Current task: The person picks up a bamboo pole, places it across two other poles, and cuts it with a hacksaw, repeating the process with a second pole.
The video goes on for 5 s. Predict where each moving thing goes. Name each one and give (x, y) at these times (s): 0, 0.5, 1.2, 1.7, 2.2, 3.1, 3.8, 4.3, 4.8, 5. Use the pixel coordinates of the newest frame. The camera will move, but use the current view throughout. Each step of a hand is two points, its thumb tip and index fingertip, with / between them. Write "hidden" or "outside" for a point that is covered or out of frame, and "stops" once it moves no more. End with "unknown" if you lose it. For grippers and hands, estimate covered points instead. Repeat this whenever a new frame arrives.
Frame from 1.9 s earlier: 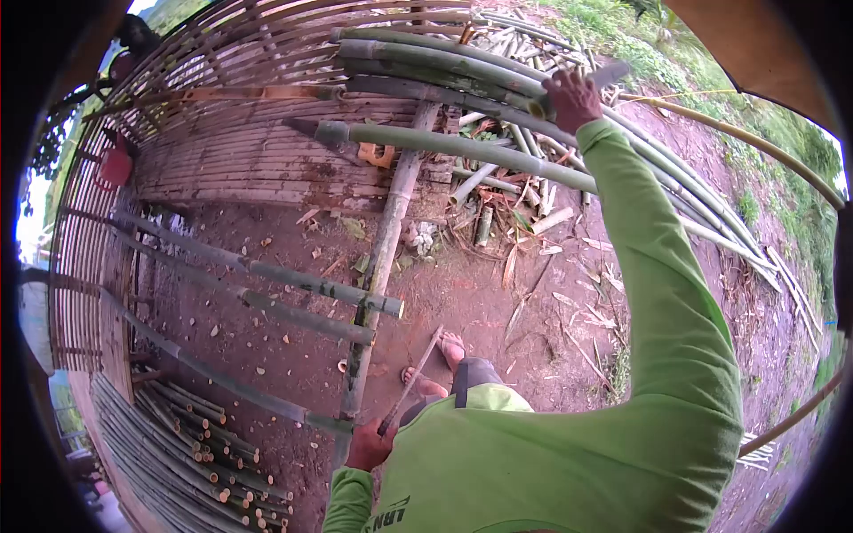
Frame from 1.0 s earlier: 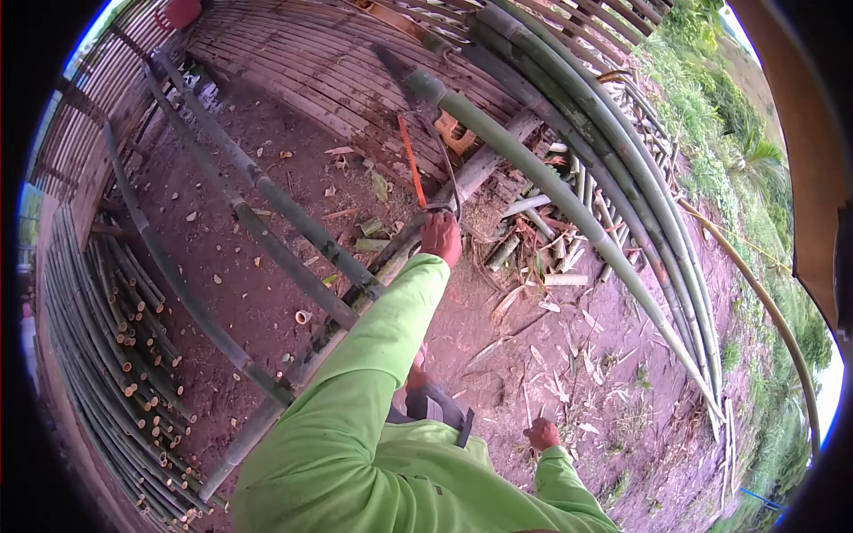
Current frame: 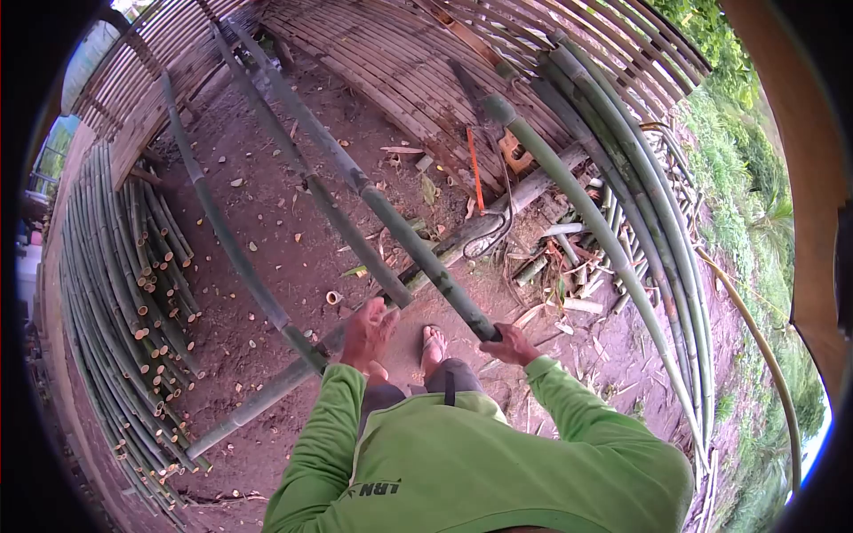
green bamboo pole with dark blotches: (363, 187) (316, 205) (141, 343) (106, 374) hidden hidden hidden hidden hidden hidden
green bamboo pole with pale band: (220, 224) (220, 224) (220, 224) (220, 224) (217, 223) (268, 221) (199, 275) (158, 349) (96, 393) hidden
left hand: (395, 313)/(385, 304) (436, 276)/(440, 284) (187, 315)/(194, 316) (211, 410)/(204, 417) (209, 392)/(207, 390) (313, 313)/(316, 315) (260, 327)/(269, 329) (242, 386)/(243, 384) (131, 448)/(126, 461) (154, 420)/(147, 432)
right hand: (479, 347)/(491, 341) (549, 424)/(561, 411) (337, 388)/(333, 359) (286, 397)/(277, 370) (315, 373)/(320, 334) (396, 393)/(406, 361) (414, 408)/(419, 386) (259, 420)/(253, 393) (335, 362)/(336, 338) (331, 365)/(338, 343)

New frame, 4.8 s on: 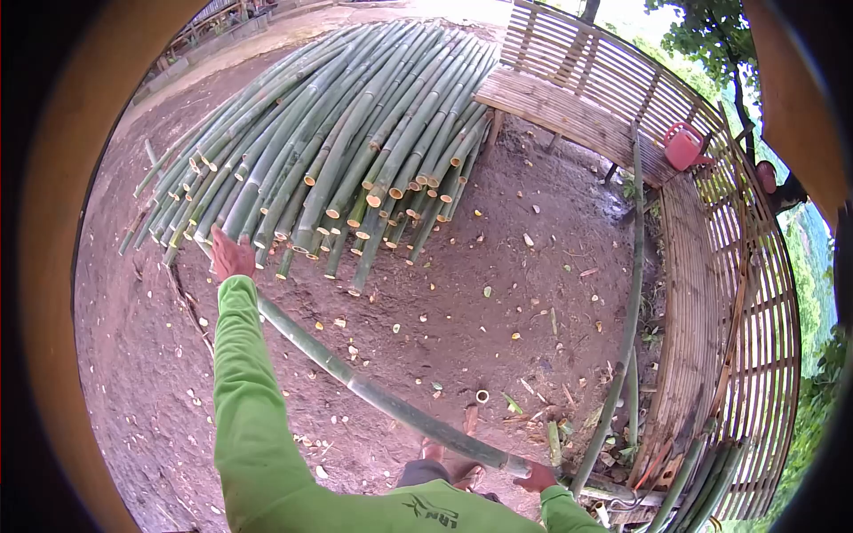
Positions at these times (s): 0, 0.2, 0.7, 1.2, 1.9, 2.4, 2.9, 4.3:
thin dark green bamboo pole: (630, 333) (630, 333) (630, 333) (630, 333) (625, 357) (654, 392) (648, 417) (648, 417)
thick green bamboo pole: (677, 490) (677, 490) (677, 490) (677, 490) (677, 490) outside (665, 531) (678, 447)
left hand: (247, 242)/(220, 230) (312, 283)/(286, 269) (381, 421)/(359, 404) (492, 502)/(487, 489) (576, 468)/(564, 455) (607, 484)/(599, 474) outside (654, 511)/(646, 510)
right hand: (511, 481)/(521, 466) (501, 476)/(514, 467) (527, 508)/(537, 500) outside outside outside outside outside

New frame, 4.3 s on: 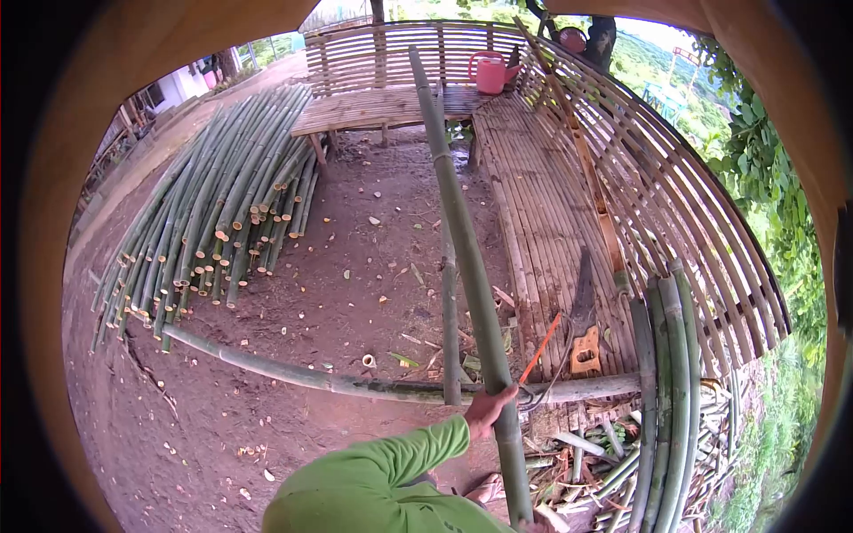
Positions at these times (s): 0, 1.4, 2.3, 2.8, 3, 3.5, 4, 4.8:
hacksaw with orange blade: (546, 353) (546, 353) (548, 348) (437, 405) (440, 400) (447, 402) (470, 404) (443, 449)
thick green bamboo pole: (477, 293) (477, 305) (478, 331) (471, 316) (465, 307) (463, 308) (465, 310) (465, 324)
left hand: (514, 390)/(510, 395) (476, 346)/(466, 329) (520, 385)/(509, 384) (388, 415)/(373, 413) (385, 407)/(373, 404) (392, 404)/(381, 402) (413, 409)/(402, 406) (388, 455)/(382, 449)
right hand: (520, 509)/(533, 497) (470, 513)/(489, 504) (464, 506)/(479, 499) (454, 500)/(471, 499) (449, 501)/(464, 500) (449, 502)/(463, 501) (451, 503)/(465, 500) (441, 463)/(452, 461)

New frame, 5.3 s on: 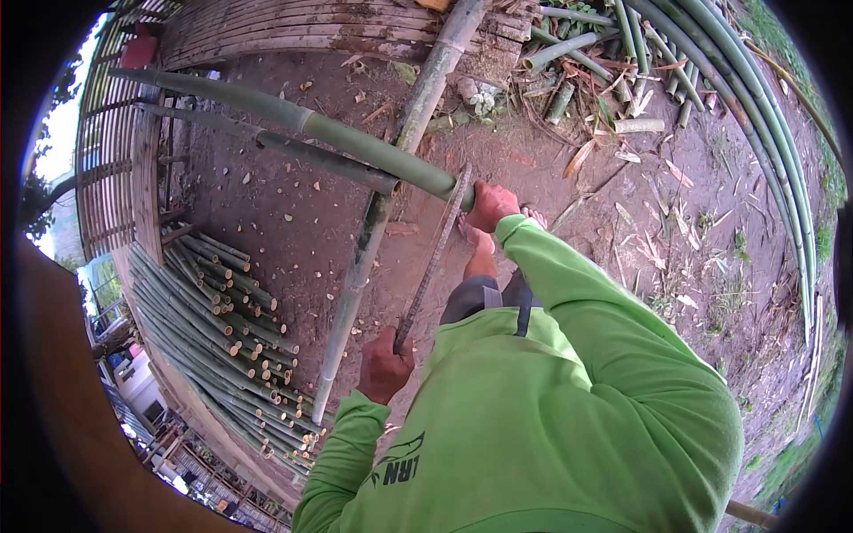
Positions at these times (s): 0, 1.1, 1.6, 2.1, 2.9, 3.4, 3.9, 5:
hacksaw with orange blade: (435, 256) (439, 251) (438, 252) (456, 196) (457, 201) (454, 206) (451, 201) (447, 209)
thick green bamboo pole: (304, 120) (304, 124) (301, 134) (307, 131) (302, 135) (309, 133) (308, 138) (325, 116)
left hand: (408, 337)/(399, 335) (420, 324)/(412, 319) (426, 321)/(416, 315) (441, 254)/(433, 258) (443, 259)/(434, 260) (439, 274)/(428, 273) (440, 262)/(430, 266) (430, 279)/(421, 281)

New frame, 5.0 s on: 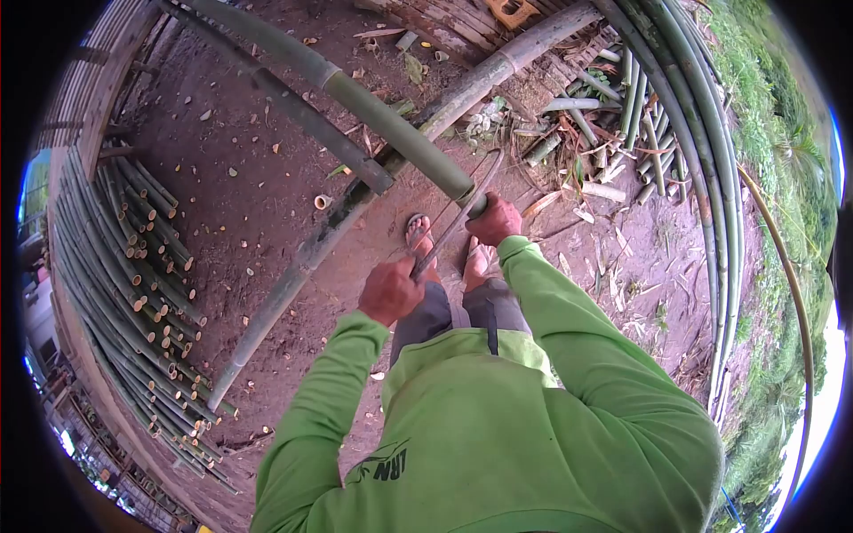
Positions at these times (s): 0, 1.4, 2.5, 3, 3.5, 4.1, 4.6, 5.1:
hacksaw with orange blade: (462, 211) (263, 253) (232, 247) (251, 271) (206, 261) (172, 233) (218, 254) (249, 282)
thick green bamboo pole: (328, 76) hidden (311, 45) stops
tapering green bamboo pole: hidden (302, 100) (300, 104) (273, 71) (228, 57) (201, 63) (230, 86) (249, 85)
left hand: (422, 277)/(410, 277) (284, 313)/(300, 320) (240, 303)/(253, 320) (261, 327)/(276, 339) (224, 303)/(239, 313) (188, 284)/(199, 298) (232, 309)/(243, 326) (261, 337)/(269, 349)
right hand: (475, 219)/(485, 202) (288, 87)/(307, 47) (472, 283)/(498, 248) (490, 314)/(500, 287) (255, 106)/(281, 71) (329, 165)/(356, 128) (369, 193)/(389, 187) (418, 239)/(443, 237)

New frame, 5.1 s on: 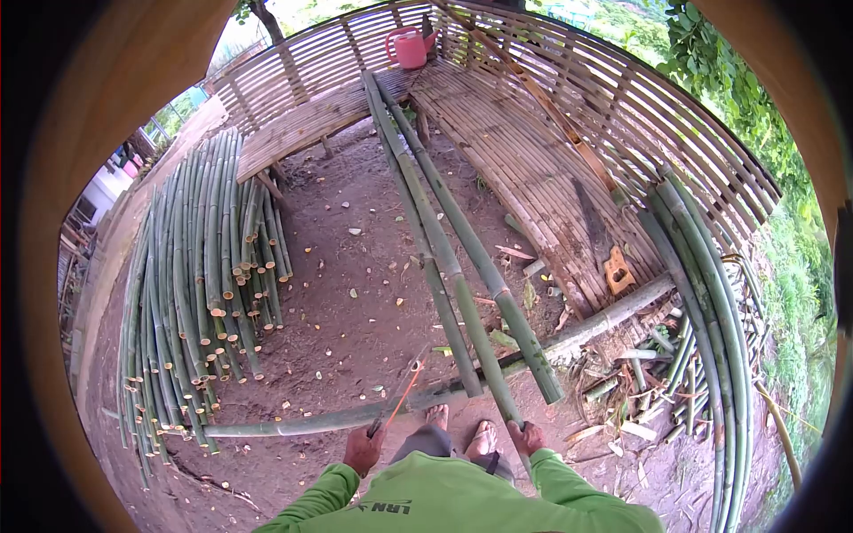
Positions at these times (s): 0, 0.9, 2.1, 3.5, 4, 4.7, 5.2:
hacksaw with orange blade: (399, 390) (369, 353) (384, 371) (458, 403) (504, 402) (479, 420) (483, 419)
tapering green bamboo pole: (446, 260) (443, 238) (440, 249) (447, 257) (457, 270) stops
left hand: (384, 428)/(378, 440) (332, 404)/(326, 416) (339, 421)/(329, 428) (411, 424)/(403, 423) (465, 420)/(454, 420) (435, 445)/(425, 444) (441, 444)/(431, 443)
right hand: (509, 422)/(522, 427) (510, 398)/(530, 400) (506, 411)/(520, 411) (502, 389)/(504, 401) (502, 420)/(515, 417) (509, 421)/(514, 418) (507, 424)/(510, 421)

